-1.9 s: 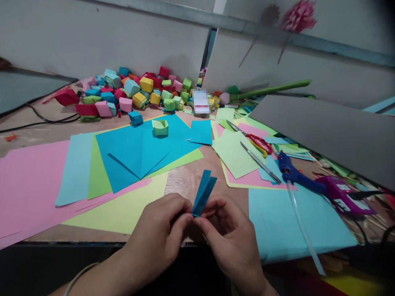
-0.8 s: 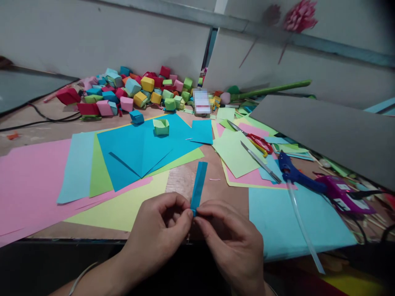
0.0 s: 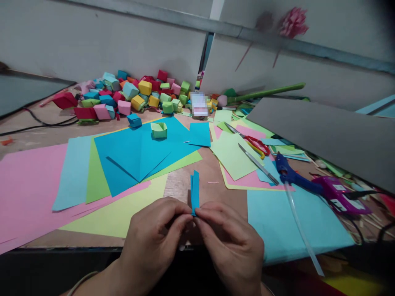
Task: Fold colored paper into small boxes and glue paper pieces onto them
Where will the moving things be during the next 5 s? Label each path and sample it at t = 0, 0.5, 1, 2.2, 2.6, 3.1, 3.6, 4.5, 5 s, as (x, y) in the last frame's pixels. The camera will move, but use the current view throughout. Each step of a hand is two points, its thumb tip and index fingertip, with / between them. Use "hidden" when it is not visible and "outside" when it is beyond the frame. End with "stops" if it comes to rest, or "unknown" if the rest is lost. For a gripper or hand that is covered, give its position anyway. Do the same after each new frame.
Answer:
folded blue paper strip: (195, 194) (196, 192) (203, 204) (195, 246) (188, 239) (196, 239) (194, 237) (209, 210) (205, 211)
left hand: (187, 211)/(192, 220) (198, 219)/(193, 216) (194, 216)/(189, 211) (197, 215)/(193, 214) (195, 216)/(193, 210) (199, 218)/(198, 216) (195, 206)/(185, 202) (198, 215)/(197, 211) (198, 219)/(198, 215)
right hand: (200, 218)/(194, 215) (204, 226)/(195, 220) (203, 220)/(206, 216) (201, 219)/(196, 223) (197, 215)/(196, 216) (203, 219)/(202, 224) (207, 223)/(195, 220) (201, 212)/(206, 210) (198, 216)/(202, 220)

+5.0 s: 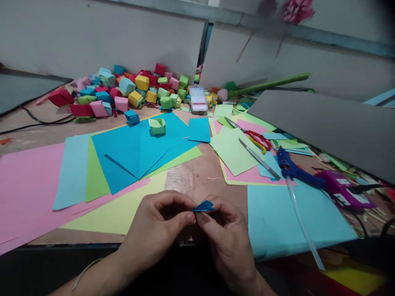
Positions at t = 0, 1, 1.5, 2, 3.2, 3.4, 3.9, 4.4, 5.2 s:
folded blue paper strip: (204, 207) (193, 229) (191, 232) (190, 230) (197, 211) (197, 212) (195, 212) (194, 219) (192, 212)
left hand: (197, 215)/(197, 212) (191, 215)/(193, 221) (192, 215)/(192, 217) (196, 213)/(193, 210) (189, 212)/(192, 210) (194, 221)/(193, 209) (192, 217)/(194, 212) (196, 218)/(190, 215) (193, 214)/(185, 210)
right hand: (197, 212)/(201, 217) (199, 215)/(197, 212) (195, 215)/(196, 215) (195, 214)/(196, 218) (199, 215)/(200, 213) (200, 216)/(198, 215) (198, 219)/(198, 218) (197, 219)/(195, 222) (197, 215)/(195, 209)

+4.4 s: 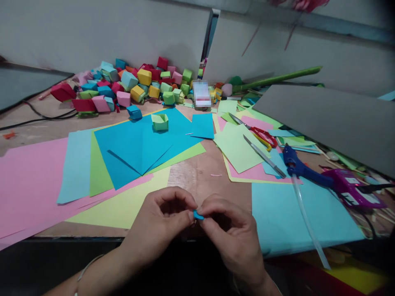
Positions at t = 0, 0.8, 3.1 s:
right hand: (201, 215)/(199, 218) (201, 211)/(199, 206) (334, 224)/(320, 233)

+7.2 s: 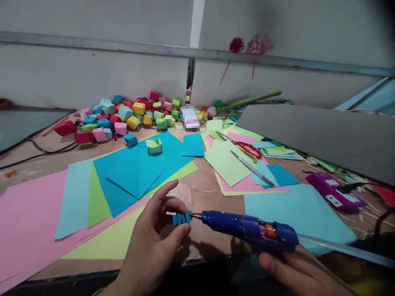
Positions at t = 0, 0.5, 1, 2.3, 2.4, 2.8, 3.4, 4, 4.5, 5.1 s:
folded blue paper strip: (181, 219) (182, 218) (185, 220) (187, 216) (184, 216) (174, 215) (185, 196) (151, 194) (183, 140) (170, 153)
open light green paper box: (154, 146) (154, 146) (154, 146) (154, 146) (154, 146) (154, 146) (154, 146) (154, 146) (151, 144) (161, 159)
blue hot glue gun: (253, 233) (254, 238) (255, 237) (259, 248) (268, 230) (291, 180) stops
left hand: (188, 221)/(175, 184) (187, 220)/(176, 186) (191, 220)/(179, 188) (192, 219)/(179, 187) (191, 218)/(179, 187) (185, 219)/(167, 193) (188, 205)/(178, 201) (148, 212)/(143, 187) (153, 148)/(156, 141) (159, 170)/(159, 168)
right hand: (253, 254)/(237, 246) (252, 260)/(234, 238) (253, 257)/(234, 239) (257, 263)/(258, 259) unknown

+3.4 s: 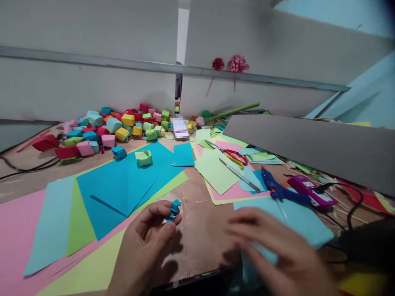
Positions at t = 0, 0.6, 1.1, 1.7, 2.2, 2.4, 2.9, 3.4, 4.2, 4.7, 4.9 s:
folded blue paper strip: (174, 210) (138, 212) (171, 152) (159, 165) (154, 170) (156, 170) hidden hidden (149, 171) (154, 172) (154, 171)
open light green paper box: (144, 159) (144, 159) (140, 156) (151, 171) (153, 176) (154, 176) (156, 178) (154, 175) (157, 176) stops
left hand: (176, 218)/(167, 215) (134, 232)/(128, 205) (142, 160)/(145, 153) (148, 182)/(149, 180) (142, 180)/(146, 177) (142, 180)/(147, 175) (143, 180)/(149, 171) (147, 180)/(148, 162) (143, 183)/(150, 158) (146, 182)/(151, 159) (147, 181)/(152, 160)
right hand: (242, 224)/(229, 217) (140, 206)/(153, 203) (173, 147)/(174, 145) (155, 166)/(151, 169) (157, 171)/(155, 174) (158, 171)/(154, 175) (155, 170)/(158, 173) (159, 172)/(161, 175) (163, 166)/(152, 171) (159, 174)/(157, 177) (159, 176)/(155, 179)

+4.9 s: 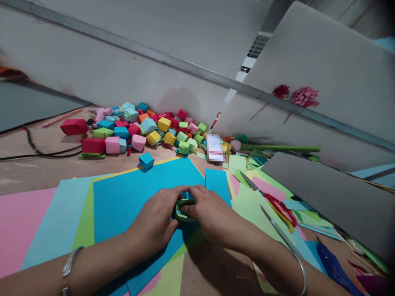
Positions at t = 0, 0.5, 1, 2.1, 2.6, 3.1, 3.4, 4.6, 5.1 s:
folded blue paper strip: (185, 204) (188, 213) (193, 213) (222, 273) (234, 294) hidden hidden hidden outside
open light green paper box: (185, 210) (188, 212) (189, 213) (214, 262) (205, 261) (274, 280) (274, 280) (273, 272) outside
small blue paper box: (146, 161) (146, 161) (146, 161) (145, 165) (165, 175) (194, 192) (216, 211) hidden outside
blue hot glue gun: (332, 266) (332, 266) (332, 266) (332, 266) (332, 266) (332, 266) (328, 273) hidden hidden
left hand: (175, 216)/(189, 191) (169, 219)/(189, 189) (173, 221)/(190, 191) (150, 163)/(151, 155) unknown
right hand: (192, 216)/(183, 215) (209, 212)/(193, 203) (209, 213)/(199, 213) (223, 251)/(210, 252) (254, 279)/(237, 256) outside/(351, 272) outside/(351, 275) unknown

